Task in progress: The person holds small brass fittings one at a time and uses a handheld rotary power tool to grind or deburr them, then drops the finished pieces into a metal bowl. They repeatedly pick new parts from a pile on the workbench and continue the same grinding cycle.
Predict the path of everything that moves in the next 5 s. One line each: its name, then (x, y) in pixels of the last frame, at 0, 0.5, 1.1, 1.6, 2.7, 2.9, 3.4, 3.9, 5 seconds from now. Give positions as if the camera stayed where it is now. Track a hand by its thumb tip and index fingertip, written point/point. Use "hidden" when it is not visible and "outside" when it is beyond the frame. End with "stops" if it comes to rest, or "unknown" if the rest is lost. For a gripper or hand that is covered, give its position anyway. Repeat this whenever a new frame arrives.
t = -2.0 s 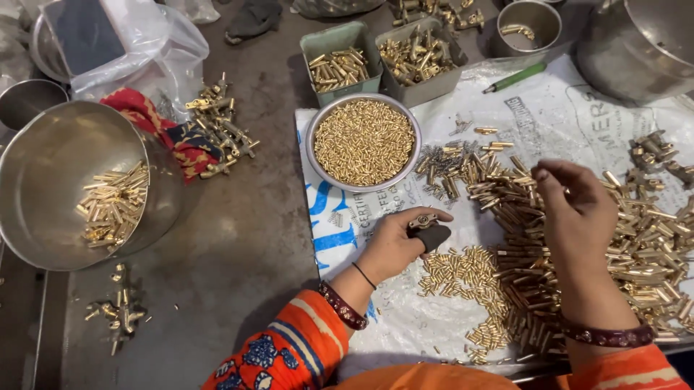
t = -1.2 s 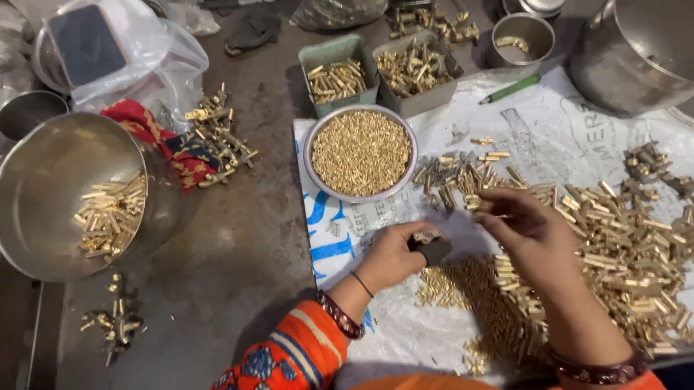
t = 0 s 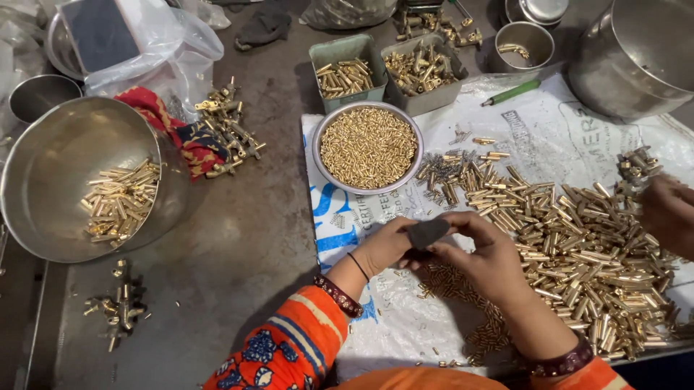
large steel pot: (635, 56) (635, 56) (635, 56) (635, 56) (635, 56) (635, 56) (635, 56) (635, 56) outside
brass valve fitting: (425, 249) (404, 217) (407, 224) (414, 227) (423, 235) (422, 239) (422, 239) hidden hidden
left hand: (430, 231)/(438, 244) (401, 185)/(417, 223) (405, 191)/(419, 229) (413, 203)/(417, 232) (420, 209)/(431, 237) (418, 214)/(428, 237) (417, 221)/(423, 246) (429, 248)/(436, 255) (442, 238)/(445, 260)
right hand: (438, 248)/(442, 223) (411, 278)/(417, 264) (438, 246)/(437, 238) (429, 238)/(427, 225) (432, 243)/(436, 231) (433, 243)/(435, 235) (435, 248)/(439, 238) (558, 142)/(549, 143) (654, 119)/(637, 115)

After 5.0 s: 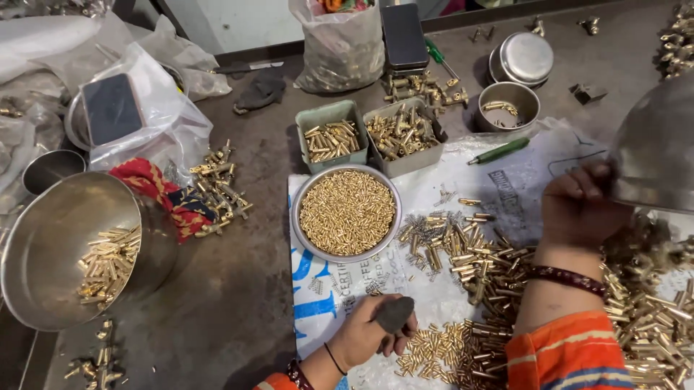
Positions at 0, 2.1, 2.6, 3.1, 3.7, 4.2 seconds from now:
large steel pot: (657, 146) (606, 89) (617, 120) (638, 110) stops
left hand: (403, 306)/(409, 329) (393, 307)/(398, 332) (388, 303)/(395, 330) (388, 307)/(395, 331) (382, 320)/(403, 315) (397, 368)/(404, 357)
right hand: (631, 180)/(610, 176) (610, 155)/(625, 146) (623, 182)/(635, 174) unknown

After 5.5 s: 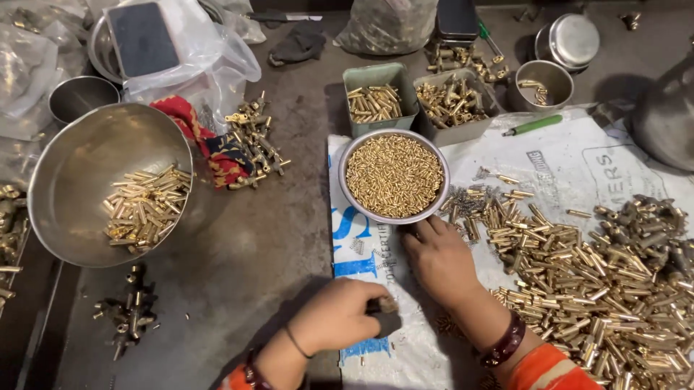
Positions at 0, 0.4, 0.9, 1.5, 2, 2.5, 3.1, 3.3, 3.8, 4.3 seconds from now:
brass valve fitting: (385, 305) hidden hidden hidden (447, 280) (450, 285) (443, 276) (442, 282) (444, 278) (446, 285)
brass spindle: hidden hidden hidden hidden hidden hidden hidden hidden (481, 275) (457, 280)
left hand: (380, 322)/(393, 307) (429, 375)/(424, 361) (450, 385)/(432, 383) (444, 328)/(460, 322) (442, 301)/(461, 281) (445, 303)/(459, 288) (450, 291)/(467, 285) (446, 298)/(464, 289) (442, 300)/(463, 282) (448, 303)/(458, 289)
right hand: (412, 252)/(406, 237) (394, 249)/(390, 232) (392, 249)/(392, 237) (447, 274)/(444, 261) (465, 286)/(475, 262) (471, 292)/(476, 280) (557, 245)/(559, 232) (529, 229)/(525, 215) (498, 280)/(496, 265) (476, 277)/(471, 265)

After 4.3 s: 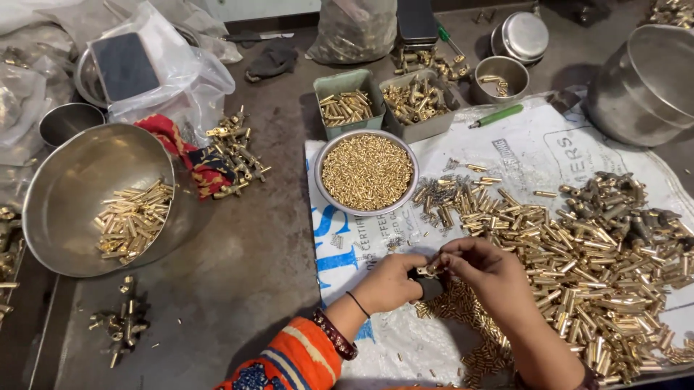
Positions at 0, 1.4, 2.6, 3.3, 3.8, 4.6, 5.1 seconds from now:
brass valve fitting: (427, 271) (410, 254) (418, 273) (407, 281) (408, 292) hidden hidden
left hand: (430, 287)/(439, 273) (410, 229)/(415, 252) (418, 247)/(419, 264) (416, 252)/(424, 266) (428, 265)/(434, 283) (429, 280)/(435, 268) (429, 278)/(439, 260)
right hand: (453, 259)/(448, 248) (427, 263)/(423, 250) (427, 278)/(429, 267) (430, 279)/(431, 270) (578, 230)/(570, 218) (458, 228)/(464, 219) (444, 259)/(438, 246)

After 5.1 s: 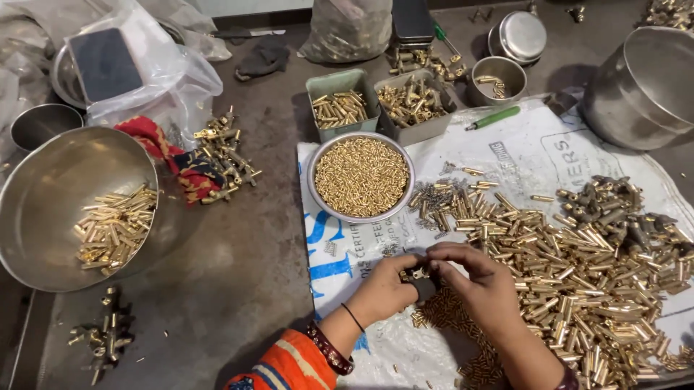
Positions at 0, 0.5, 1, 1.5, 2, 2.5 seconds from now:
brass spindle: hidden hidden hidden hidden (439, 265) (425, 272)
right hand: (441, 269)/(436, 255) (454, 265)/(451, 251) (436, 281)/(435, 270) (466, 230)/(462, 217) (451, 265)/(443, 255) (437, 276)/(436, 267)

